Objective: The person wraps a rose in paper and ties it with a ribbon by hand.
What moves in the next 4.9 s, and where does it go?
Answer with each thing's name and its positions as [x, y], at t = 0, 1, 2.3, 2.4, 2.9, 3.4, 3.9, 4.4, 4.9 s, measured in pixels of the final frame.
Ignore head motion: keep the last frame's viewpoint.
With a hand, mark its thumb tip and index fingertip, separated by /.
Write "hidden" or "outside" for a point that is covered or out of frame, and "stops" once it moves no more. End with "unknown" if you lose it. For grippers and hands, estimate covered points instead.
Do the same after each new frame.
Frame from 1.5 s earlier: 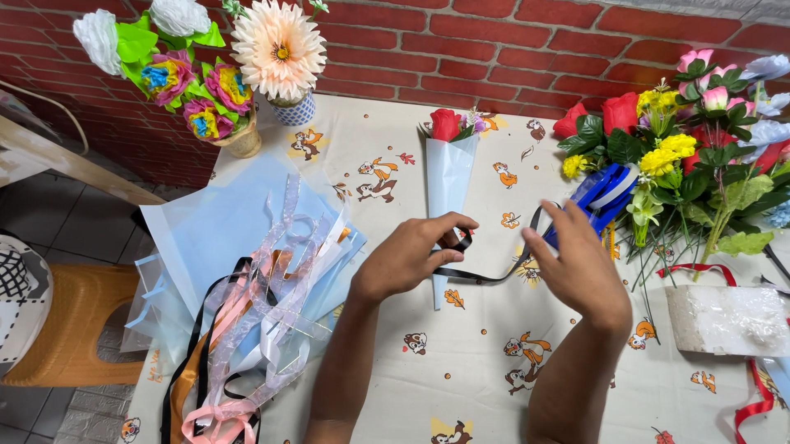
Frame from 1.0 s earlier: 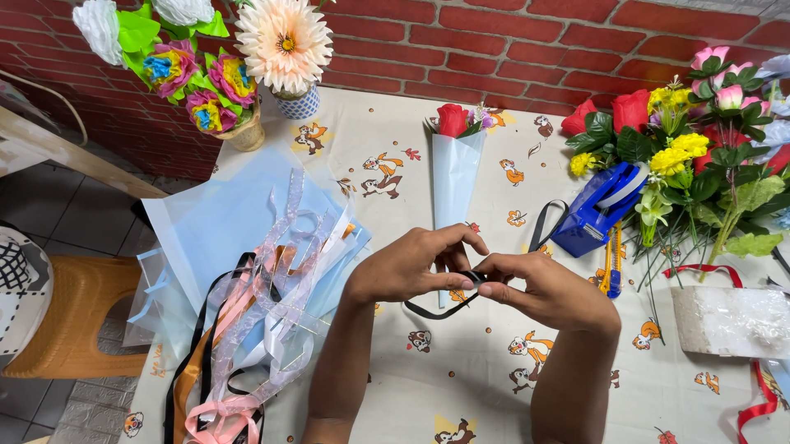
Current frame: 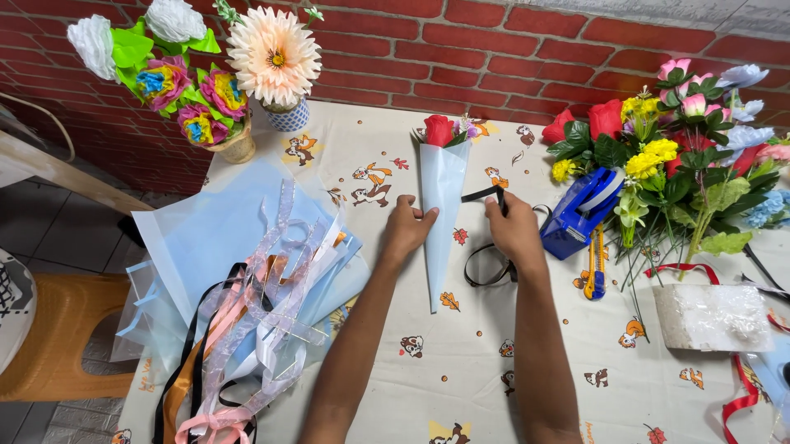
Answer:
black ribbon: [484, 282] [480, 278] [477, 278] [476, 277] [472, 268] [460, 226] [462, 204] stops
left hand: [435, 209]/[411, 200] [420, 202]/[421, 201] [425, 206]/[424, 195] [418, 202]/[417, 190] [385, 186]/[383, 170] [350, 176]/[348, 160] [348, 172]/[334, 147] [381, 174]/[379, 150] [410, 168]/[414, 145]
right hand: [492, 199]/[488, 209] [452, 206]/[450, 210] [450, 201]/[440, 210] [443, 205]/[440, 212] [451, 237]/[458, 222] [486, 237]/[483, 223] [504, 208]/[498, 212] [539, 182]/[523, 182] [509, 207]/[511, 177]

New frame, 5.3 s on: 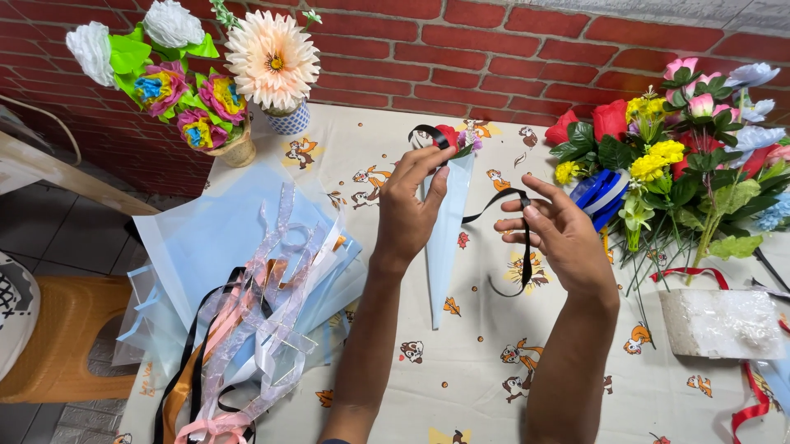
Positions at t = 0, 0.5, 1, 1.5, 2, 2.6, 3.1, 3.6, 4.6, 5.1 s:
black ribbon: [472, 218] [469, 227] [473, 217] [469, 232] [474, 233] [480, 230] [475, 212] [475, 194] [455, 197] [454, 201]
left hand: [444, 167]/[453, 144] [451, 177]/[458, 163] [466, 187]/[460, 160] [474, 194]/[473, 170] [478, 203]/[479, 201] [470, 202]/[469, 196] [465, 190]/[463, 191] [462, 188]/[463, 189] [318, 188]/[317, 188] [364, 185]/[359, 178]
right hand: [528, 211]/[523, 178] [498, 201]/[513, 169] [501, 174]/[496, 181] [488, 193]/[481, 192] [494, 187]/[488, 192] [492, 188]/[520, 169] [476, 214]/[474, 190] [479, 226]/[485, 195] [545, 187]/[544, 190] [509, 172]/[503, 174]

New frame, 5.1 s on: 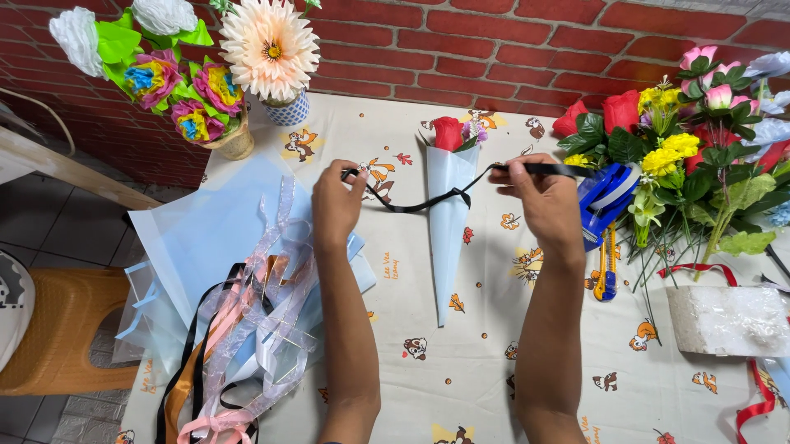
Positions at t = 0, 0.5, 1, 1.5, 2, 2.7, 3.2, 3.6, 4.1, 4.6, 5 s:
black ribbon: [454, 192] [454, 196] [464, 201] [467, 197] [468, 201] [467, 188] [463, 194] [460, 196] [451, 203] stops
left hand: [361, 175]/[356, 168] [443, 221]/[445, 198] [444, 209]/[446, 206] [420, 196]/[415, 194] [424, 208]/[415, 181] [447, 222]/[443, 206] [445, 215]/[439, 212] [438, 201]/[429, 209] [425, 201]/[411, 212] [419, 206]/[420, 208] [415, 202]/[416, 205]
right hand: [512, 162]/[505, 164] [482, 170]/[476, 171] [491, 165]/[480, 167] [503, 163]/[516, 140] [486, 214]/[486, 204] [484, 192]/[482, 184] [484, 199]/[481, 191] [494, 198]/[490, 195] [518, 197]/[513, 198] [499, 230]/[492, 189] [468, 232]/[471, 216]

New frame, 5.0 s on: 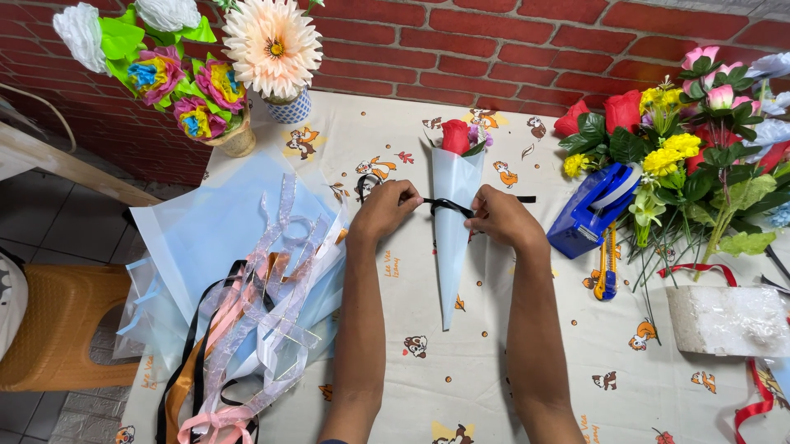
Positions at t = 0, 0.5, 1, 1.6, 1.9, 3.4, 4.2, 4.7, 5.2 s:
left hand: [418, 200]/[419, 203] [412, 197]/[413, 202] [421, 196]/[420, 199] [422, 197]/[425, 198] [434, 195]/[431, 201] [445, 194]/[445, 196] [442, 197]/[447, 188] [445, 196]/[442, 183] [451, 198]/[446, 180]
right hand: [470, 230]/[473, 214] [489, 220]/[487, 218] [484, 210]/[483, 210] [480, 208]/[488, 212] [477, 209]/[489, 213] [470, 195]/[475, 205] [458, 207]/[452, 195] [460, 207]/[453, 191] [457, 206]/[459, 191]

